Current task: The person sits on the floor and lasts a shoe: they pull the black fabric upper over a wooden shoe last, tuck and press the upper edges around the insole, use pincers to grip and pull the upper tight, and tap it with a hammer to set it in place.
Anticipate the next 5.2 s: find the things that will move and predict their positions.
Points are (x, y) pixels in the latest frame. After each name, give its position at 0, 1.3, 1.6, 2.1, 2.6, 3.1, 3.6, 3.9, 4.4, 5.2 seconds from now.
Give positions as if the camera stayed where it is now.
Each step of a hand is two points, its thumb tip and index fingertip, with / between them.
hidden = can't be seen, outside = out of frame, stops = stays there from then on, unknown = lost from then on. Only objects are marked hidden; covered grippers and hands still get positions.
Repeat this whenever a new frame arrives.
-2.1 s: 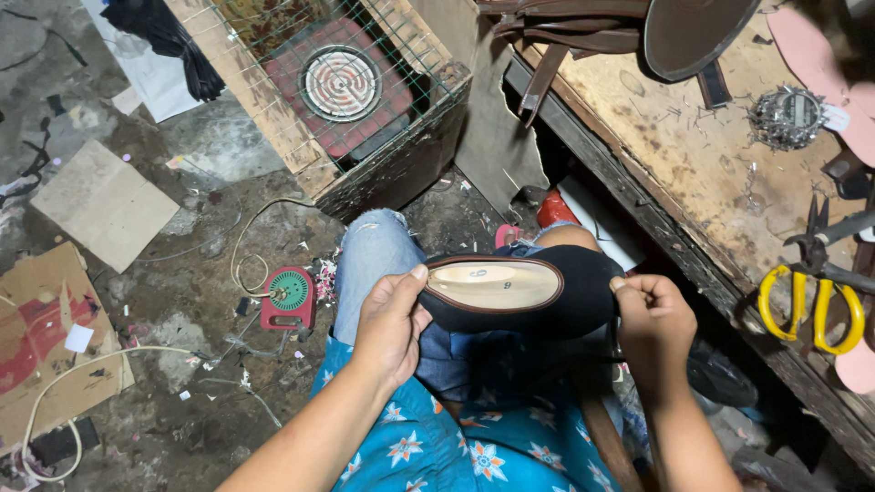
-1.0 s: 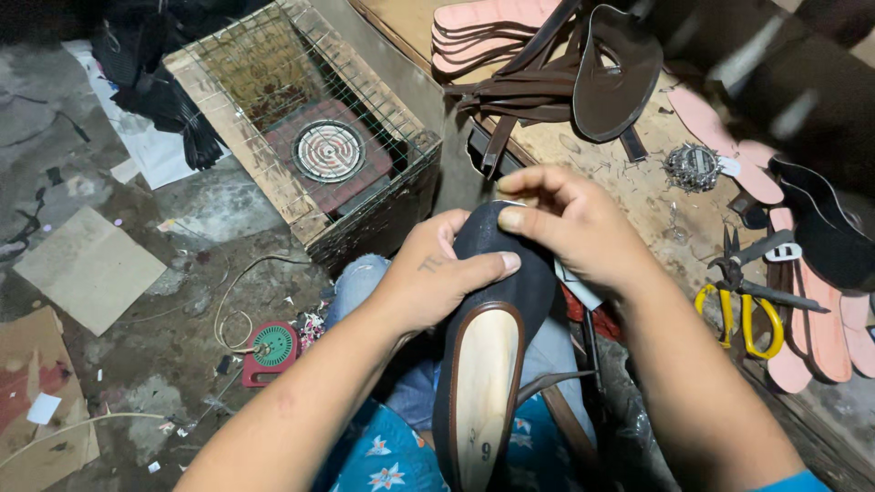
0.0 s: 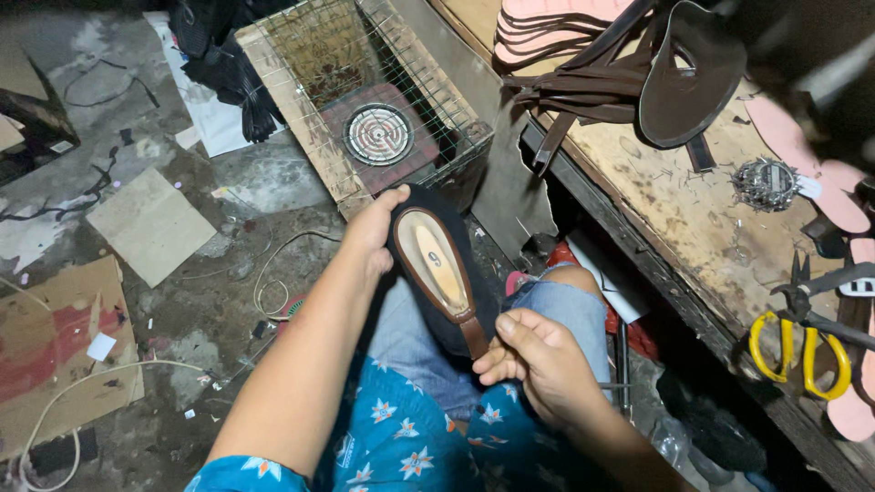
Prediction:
black shoe upper on wooden last: (444, 273) (395, 255) (450, 265) (507, 297) (456, 299) (456, 309) (423, 273) (410, 260) (417, 254) (462, 301)
grey-handled metal pincers: (818, 298) (818, 298) (818, 298) (818, 298) (818, 298) (818, 298) (818, 298) (818, 298) (828, 354) (566, 379)
left hand: (408, 187)/(423, 199) (370, 217)/(351, 223) (476, 281)/(449, 250) (516, 314)/(495, 231) (465, 300)/(461, 278) (469, 325)/(466, 271) (430, 269)/(437, 243) (418, 238)/(424, 213) (432, 244)/(433, 206) (514, 359)/(544, 315)
right hand: (506, 321)/(491, 334) (474, 304)/(470, 258) (503, 280)/(509, 223) (532, 303)/(560, 255) (506, 279)/(495, 261) (481, 268)/(484, 260) (612, 285)/(621, 255) (820, 335)/(838, 313) (862, 295)/outside (546, 423)/(557, 417)

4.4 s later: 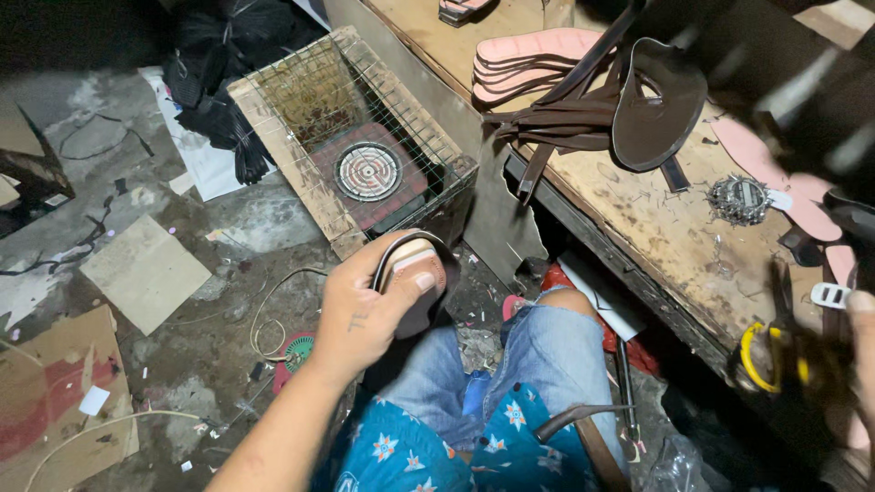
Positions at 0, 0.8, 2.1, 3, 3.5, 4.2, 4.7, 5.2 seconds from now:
black shoe upper on wooden last: (410, 290) (456, 333) (431, 263) (382, 256) (382, 292) (387, 276) (401, 267) (475, 364)
grey-handled metal pincers: (818, 362) (563, 403) (457, 256) (381, 247) (393, 311) (655, 233) (675, 253) (675, 253)
wooden-handled cobbler's hammer: (596, 448) (596, 448) (596, 448) (596, 448) (596, 448) (596, 448) (584, 434) (631, 372)
left hand: (424, 280)/(423, 242) (511, 387)/(537, 342) (426, 263)/(426, 223) (358, 236)/(369, 215) (373, 280)/(373, 262) (358, 252)/(347, 234) (411, 278)/(384, 239) (506, 349)/(512, 345)
right hand: (842, 301)/(861, 275) (548, 451)/(558, 444) (473, 301)/(493, 274) (395, 292)/(416, 270) (415, 349)/(418, 311) (650, 264)/(672, 229) (586, 440)/(604, 434) (623, 435)/(630, 404)

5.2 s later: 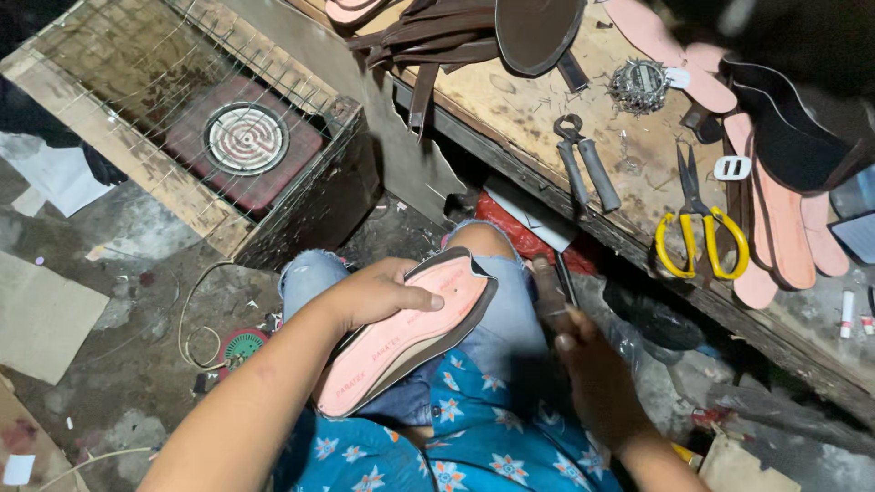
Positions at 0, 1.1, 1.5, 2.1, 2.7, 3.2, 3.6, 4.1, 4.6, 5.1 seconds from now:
black shoe upper on wooden last: (407, 328) (413, 330) (414, 330) (416, 331) (426, 326) (400, 320) (399, 320) (403, 327) (425, 322) (408, 287)
wooden-handled cobbler's hammer: (554, 303) (535, 298) (565, 298) (564, 348) (544, 363) (517, 383) (480, 411) stops
left hand: (435, 305)/(442, 298) (444, 308)/(446, 301) (445, 306)/(448, 301) (445, 306)/(443, 291) (404, 322)/(433, 269) (379, 309)/(378, 279) (353, 304)/(365, 290) (354, 301)/(369, 290) (418, 315)/(435, 252) (454, 310)/(420, 250)
right hand: (565, 353)/(567, 323) (531, 331)/(528, 323) (530, 330)/(541, 336) (542, 394)/(543, 390) (451, 371)/(430, 336) (439, 313)/(434, 294) (446, 280)/(441, 275) (437, 279)/(423, 273) (492, 240)/(487, 219) (576, 176)/(605, 147)

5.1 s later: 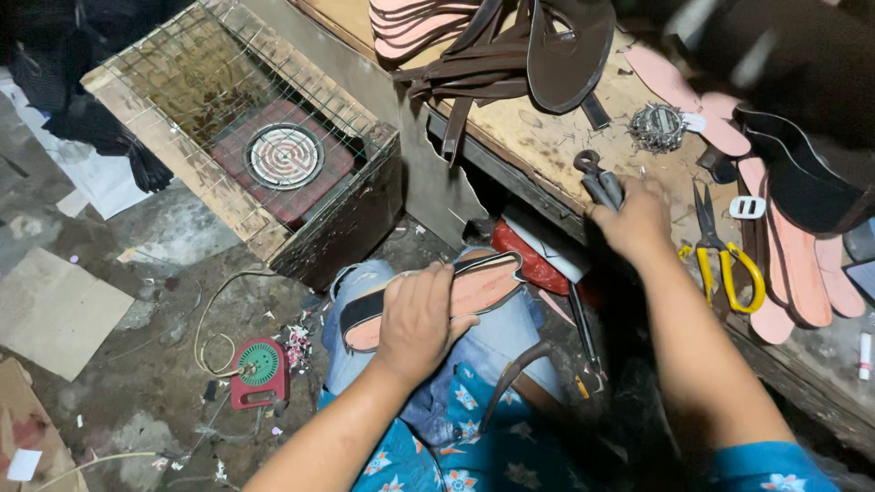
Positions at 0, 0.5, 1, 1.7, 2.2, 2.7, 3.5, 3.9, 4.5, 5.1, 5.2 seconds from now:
black shoe upper on wooden last: (435, 298) (427, 313) (425, 324) (433, 288) (433, 289) (429, 296) (462, 244) (433, 298) (462, 281) (432, 272) (414, 285)
grey-handled metal pincers: (599, 183) (541, 339) (517, 342) (484, 280) (478, 300) (494, 299) (552, 261) (489, 284) (491, 342) (442, 308) (413, 307)
left hand: (476, 324)/(450, 263) (469, 325)/(462, 293) (473, 341)/(474, 302) (457, 281)/(457, 260) (457, 296)/(462, 259) (463, 281)/(464, 257) (464, 263)/(443, 207) (430, 306)/(422, 271) (438, 325)/(435, 299) (399, 308)/(391, 280) (379, 308)/(369, 284)
right hand: (595, 207)/(624, 182) (535, 346)/(527, 336) (515, 367)/(527, 339) (478, 296)/(499, 281) (490, 327)/(502, 313) (495, 324)/(504, 303) (501, 286)/(532, 246) (477, 289)/(481, 264) (487, 366)/(466, 347) (434, 329)/(449, 312) (409, 324)/(425, 308)

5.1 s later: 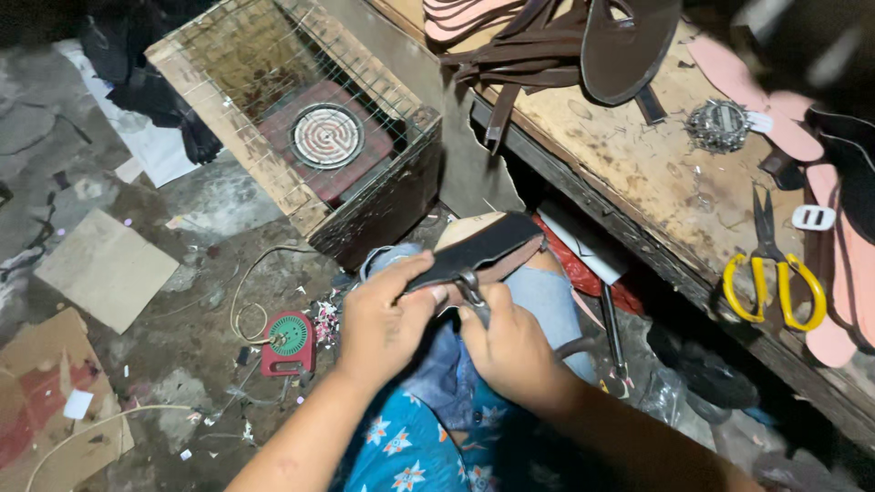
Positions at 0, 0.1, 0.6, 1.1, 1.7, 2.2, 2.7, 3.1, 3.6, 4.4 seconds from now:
black shoe upper on wooden last: (468, 260) (447, 271) (446, 270) (444, 276) (443, 278) (444, 275) (360, 277) (378, 279) (406, 304) (401, 268)
grey-handled metal pincers: (474, 297) (445, 293) (451, 339) (436, 317) (427, 313) (424, 310) (450, 277) (462, 257) (476, 346) (457, 299)
left hand: (432, 293)/(426, 264) (411, 291)/(403, 267) (404, 307)/(417, 271) (400, 314)/(413, 278) (405, 292)/(410, 269) (397, 327)/(402, 268) (359, 279)/(344, 245) (390, 290)/(388, 249) (427, 329)/(431, 280) (408, 275)/(405, 227)
right hand: (463, 316)/(480, 301) (438, 310)/(455, 296) (436, 328)/(430, 315) (444, 340)/(455, 326) (436, 337)/(446, 321) (433, 334)/(447, 318) (418, 304)/(427, 276) (431, 283)/(436, 256) (480, 378)/(437, 344) (439, 294)/(433, 287)

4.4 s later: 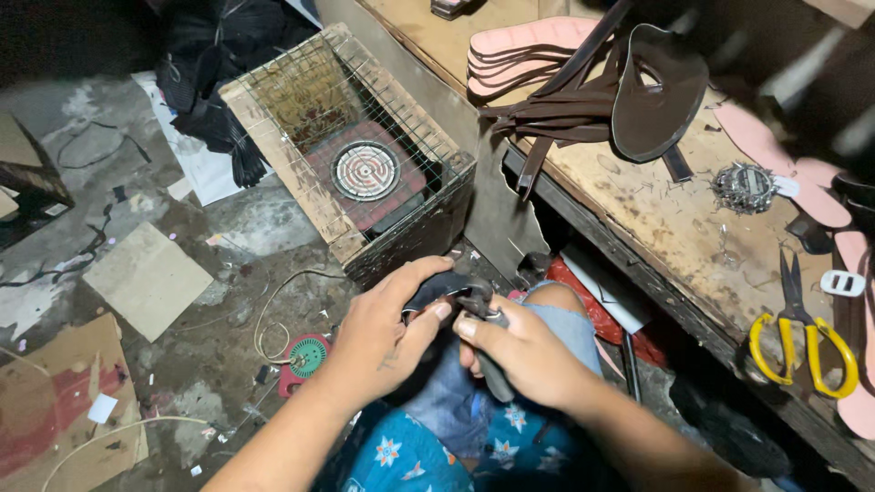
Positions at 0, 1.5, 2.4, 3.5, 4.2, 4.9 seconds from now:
black shoe upper on wooden last: (437, 301) (501, 305) (512, 329) (504, 321) (513, 316) (505, 319)
grey-handled metal pincers: (484, 335) (637, 422) (613, 376) (602, 345) (595, 336) (583, 334)
wooden-handled cobbler's hammer: hidden (613, 406) (780, 323) stops
left hand: (444, 308)/(445, 264) (548, 316)/(559, 271) (584, 359)/(594, 327) (558, 339)/(577, 294) (561, 335)/(567, 292) (560, 330)/(576, 295)
right hand: (468, 329)/(462, 321) (619, 441)/(641, 430) (602, 398)/(595, 393) (592, 368)/(594, 345) (577, 342)/(601, 336) (578, 357)/(595, 340)

